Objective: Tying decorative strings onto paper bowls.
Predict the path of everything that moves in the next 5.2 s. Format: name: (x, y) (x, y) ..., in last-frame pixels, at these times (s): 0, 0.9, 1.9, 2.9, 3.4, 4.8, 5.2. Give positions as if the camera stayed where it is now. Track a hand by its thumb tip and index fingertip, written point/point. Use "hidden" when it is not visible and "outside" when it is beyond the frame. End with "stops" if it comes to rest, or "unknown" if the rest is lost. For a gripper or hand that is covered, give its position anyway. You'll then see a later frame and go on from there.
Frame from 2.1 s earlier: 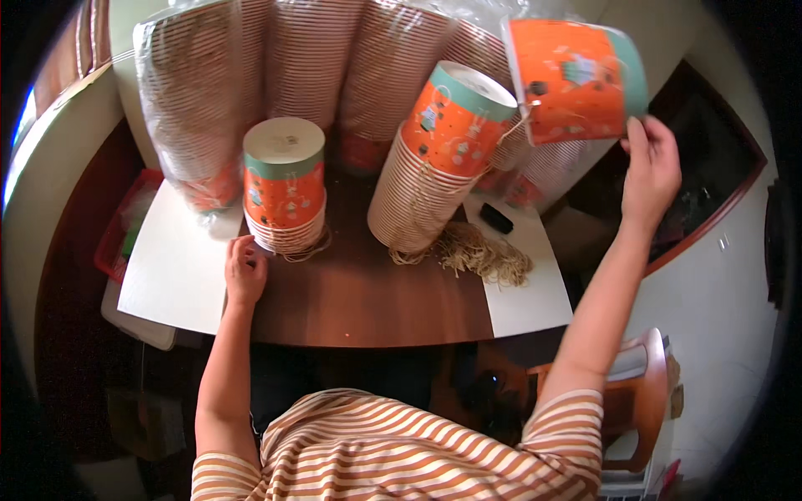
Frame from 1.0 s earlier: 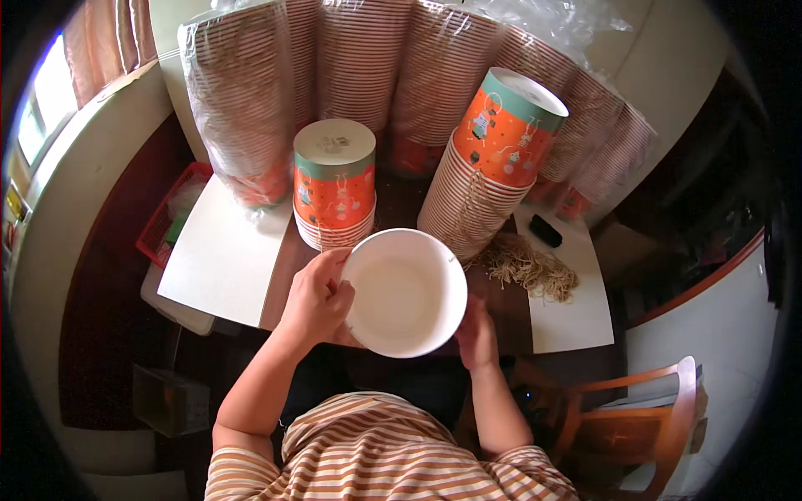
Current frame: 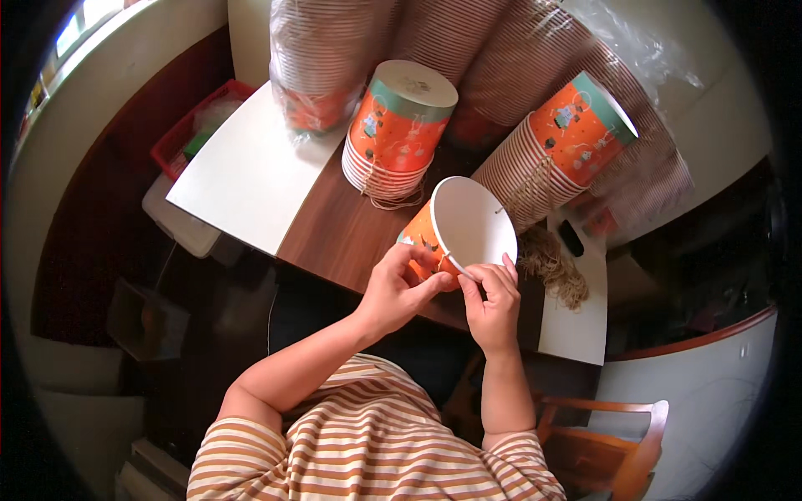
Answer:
orange paper bowl with string handle: (461, 230) (459, 238) (448, 229) (458, 227) (426, 241) (438, 205) (441, 207)
left hand: (445, 276)/(430, 263) (427, 274)/(427, 277) (421, 285)/(416, 275) (415, 259)/(417, 252) (359, 236)/(390, 222) (441, 256)/(449, 247) (437, 258)/(445, 250)
right hand: (463, 276)/(466, 272) (445, 286)/(450, 274) (444, 281)/(463, 262) (464, 276)/(475, 256) (476, 259)/(477, 245) (437, 253)/(443, 253) (458, 258)/(453, 263)

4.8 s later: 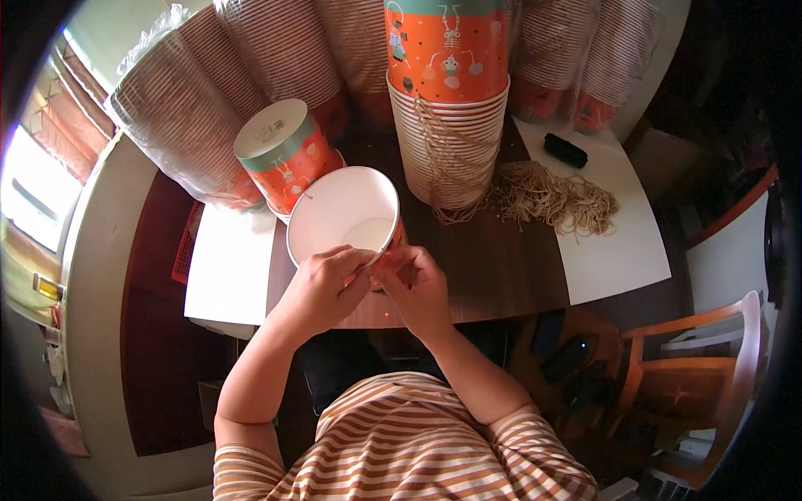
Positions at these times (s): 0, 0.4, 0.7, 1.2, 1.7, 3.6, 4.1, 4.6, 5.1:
left hand: (366, 273)/(374, 258) (364, 277)/(371, 263) (362, 279)/(367, 268) (380, 266)/(369, 261) (376, 270)/(382, 244) (371, 266)/(367, 265) (373, 270)/(368, 263) (368, 275)/(367, 264) (374, 278)/(380, 257)
right hand: (378, 265)/(387, 261) (398, 261)/(397, 267) (386, 270)/(384, 268) (381, 273)/(378, 273) (379, 280)/(377, 279) (378, 279)/(377, 281) (380, 278)/(377, 277) (389, 274)/(386, 277) (390, 271)/(390, 275)

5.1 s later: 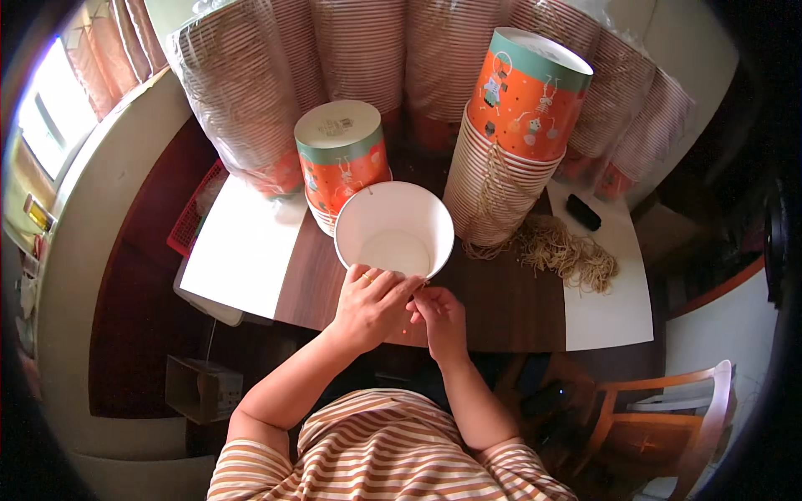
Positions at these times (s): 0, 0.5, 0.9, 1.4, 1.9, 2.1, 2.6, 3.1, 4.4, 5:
orange paper bowl with string handle: (393, 234) (395, 235) (392, 236) (420, 227) (412, 239) (412, 235) (419, 230) (376, 99) (353, 154) (351, 154)
left hand: (407, 295)/(421, 277) (411, 297)/(423, 275) (400, 285)/(404, 270) (396, 241)/(393, 238) (380, 241)/(382, 235) (388, 239)/(388, 229) (413, 268)/(417, 245) (329, 244)/(329, 233) (340, 235)/(317, 199) (338, 238)/(317, 199)
right hand: (417, 291)/(415, 295) (417, 295)/(415, 297) (420, 291)/(415, 294) (448, 282)/(457, 279) (421, 302)/(459, 265) (399, 299)/(458, 250) (463, 286)/(468, 281) (494, 116)/(472, 96) (408, 123)/(407, 121) (406, 124)/(404, 123)

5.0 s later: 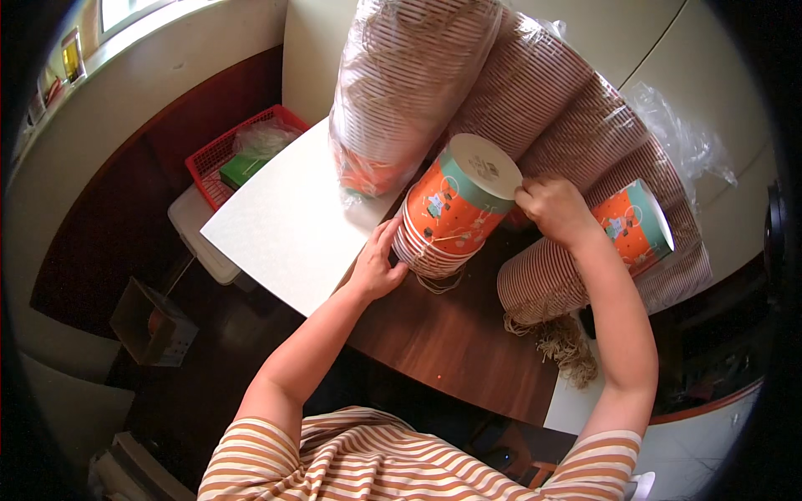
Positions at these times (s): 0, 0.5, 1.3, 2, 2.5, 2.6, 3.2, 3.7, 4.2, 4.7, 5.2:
orange paper bowl with string handle: (630, 228) (630, 228) (622, 232) (622, 231) (662, 214) (680, 216) (580, 353) (464, 332) (489, 340) (496, 334) (495, 332)
left hand: (402, 262)/(399, 216) (399, 261)/(396, 214) (372, 242)/(373, 217) (405, 305)/(409, 298) (403, 306)/(409, 299) (403, 305)/(409, 298) (451, 324)/(460, 299) (476, 369)/(481, 314) (440, 355)/(439, 334) (455, 358)/(450, 360) (461, 365)/(462, 365)
right hand: (529, 203)/(528, 202) (530, 202)/(525, 194) (652, 226)/(661, 217) (644, 227)/(653, 224) (694, 221)/(699, 217) (718, 230)/(720, 227) (614, 368)/(615, 349) (501, 338)/(490, 329) (477, 386)/(490, 369) (491, 380)/(494, 376) (488, 384)/(487, 379)

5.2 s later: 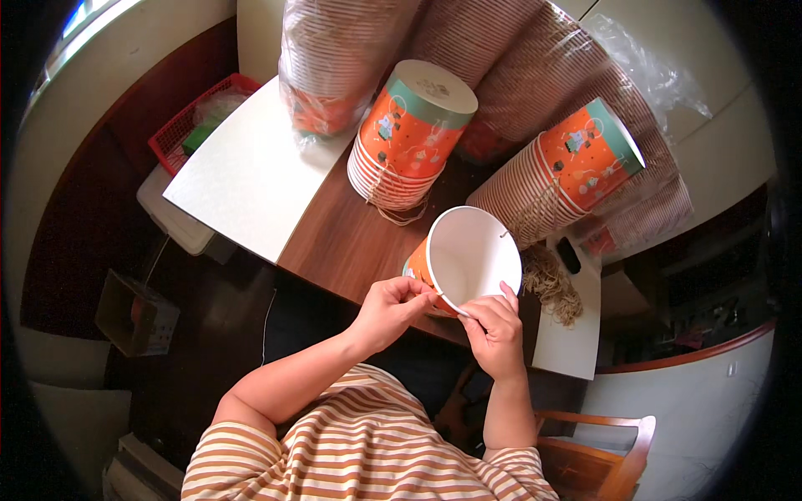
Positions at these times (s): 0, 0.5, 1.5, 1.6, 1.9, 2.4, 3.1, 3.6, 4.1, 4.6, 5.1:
orange paper bowl with string handle: (466, 261) (466, 260) (460, 253) (459, 253) (462, 254) (456, 244) (441, 228) stops
left hand: (432, 295)/(434, 297) (433, 302)/(435, 308) (436, 305)/(438, 309) (436, 304)/(437, 309) (412, 299)/(419, 275) (427, 300)/(435, 289) (432, 287)/(434, 280) (430, 286)/(432, 279) (421, 279)/(427, 274) (424, 284)/(427, 273) (419, 279)/(423, 274)
right hand: (464, 316)/(463, 309) (450, 315)/(454, 300) (449, 301)/(453, 290) (450, 301)/(453, 290) (460, 317)/(470, 311) (417, 301)/(430, 299) (418, 287)/(426, 286) (411, 286)/(421, 285) (409, 283)/(420, 279) (397, 293)/(409, 287) (399, 296)/(408, 297)

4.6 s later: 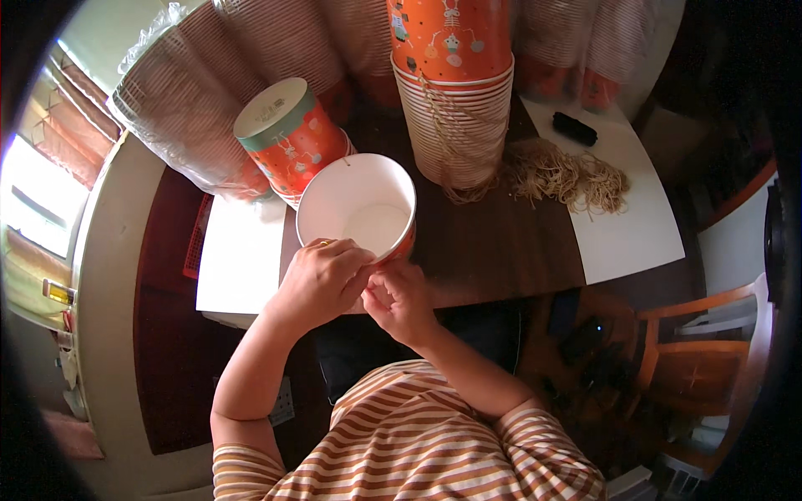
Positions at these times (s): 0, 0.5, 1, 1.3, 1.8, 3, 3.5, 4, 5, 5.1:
orange paper bowl with string handle: (357, 210) (363, 214) (362, 215) (358, 234) (340, 279) (340, 234) (342, 232) (340, 231) stops
left hand: (367, 274)/(365, 263) (362, 272)/(361, 265) (353, 273)/(353, 266) (320, 290)/(327, 283) (395, 320)/(386, 269) (367, 283)/(362, 279) (369, 282)/(376, 256) (359, 281)/(367, 252) (367, 277)/(361, 269) (367, 277)/(361, 269)
right hand: (367, 289)/(370, 280) (371, 291)/(378, 289) (373, 297)/(380, 293) (434, 255)/(429, 248) (405, 259)/(402, 252) (367, 289)/(372, 288) (368, 293)/(374, 288) (367, 291)/(375, 287) (372, 285)/(374, 279) (372, 285)/(373, 278)

